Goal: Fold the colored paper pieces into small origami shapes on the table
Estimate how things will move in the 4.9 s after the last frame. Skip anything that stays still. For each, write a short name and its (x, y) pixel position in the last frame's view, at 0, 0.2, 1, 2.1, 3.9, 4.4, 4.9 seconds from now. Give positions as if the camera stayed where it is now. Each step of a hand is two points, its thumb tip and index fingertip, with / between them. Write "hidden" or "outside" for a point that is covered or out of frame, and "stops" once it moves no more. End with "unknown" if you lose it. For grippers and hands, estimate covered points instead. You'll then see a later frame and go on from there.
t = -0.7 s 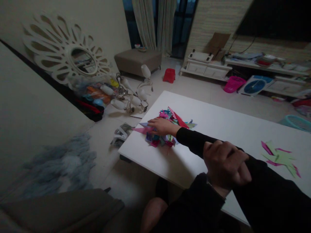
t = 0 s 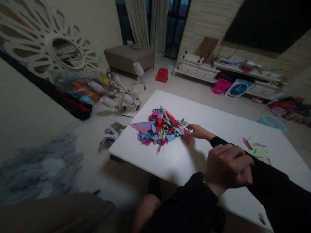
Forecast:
pink paper airplane: (186, 135) (184, 138) (180, 133) (164, 141) stops
green and magenta paper pinwheel: (258, 151) (258, 151) (258, 151) (245, 140) (149, 129) stops
purple origami butterfly: (184, 123) (184, 123) (184, 123) (184, 123) hidden (184, 122) (188, 116)
left hand: (243, 163)/(250, 166) (241, 163)/(248, 165) (238, 161)/(244, 165) (258, 175)/(261, 180) (228, 193)/(226, 189) unknown
right hand: (186, 132)/(186, 129) (188, 137)/(188, 137) (184, 130)/(183, 128) (246, 141)/(245, 141) (182, 120)/(181, 121) (186, 125)/(184, 122) (194, 116)/(193, 117)

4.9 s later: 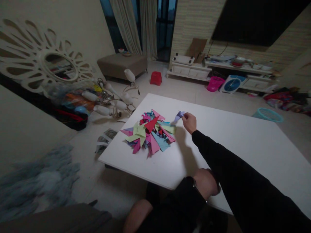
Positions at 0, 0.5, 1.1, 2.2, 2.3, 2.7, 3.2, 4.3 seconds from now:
purple origami butterfly: (178, 117) (225, 168) (220, 170) (218, 183) (216, 180) (211, 178) (210, 183) (214, 185)
right hand: (183, 117)/(182, 117) (233, 169)/(231, 171) (223, 170)/(220, 168) (224, 178)/(217, 172) (223, 178)/(216, 173) (220, 179)/(213, 175) (219, 181)/(212, 176) (222, 176)/(216, 172)

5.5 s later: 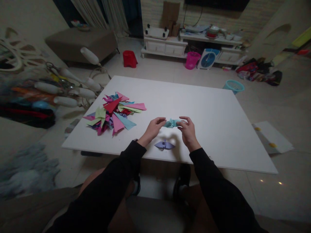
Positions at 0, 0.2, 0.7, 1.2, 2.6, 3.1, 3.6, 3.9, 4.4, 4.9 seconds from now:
teal origami butterfly: (172, 124) (172, 127) (173, 128) (174, 121) (174, 123) (171, 140) stops
light blue paper airplane: (126, 122) (126, 122) (126, 122) (126, 122) (126, 122) (126, 122) (126, 122) (126, 122) (124, 121) (141, 115)
left hand: (166, 122)/(167, 120) (171, 126)/(170, 126) (172, 130)/(169, 125) (171, 125)/(169, 120) (168, 122)/(167, 119) (167, 124)/(166, 121) (152, 123)/(143, 120) unknown
right hand: (177, 123)/(180, 118) (176, 123)/(180, 118) (175, 122)/(179, 118) (178, 123)/(181, 117) (176, 124)/(176, 123) (175, 137)/(173, 137) (177, 134)/(174, 133) (177, 133)/(174, 133) (176, 134)/(174, 134) (173, 131)/(172, 131)

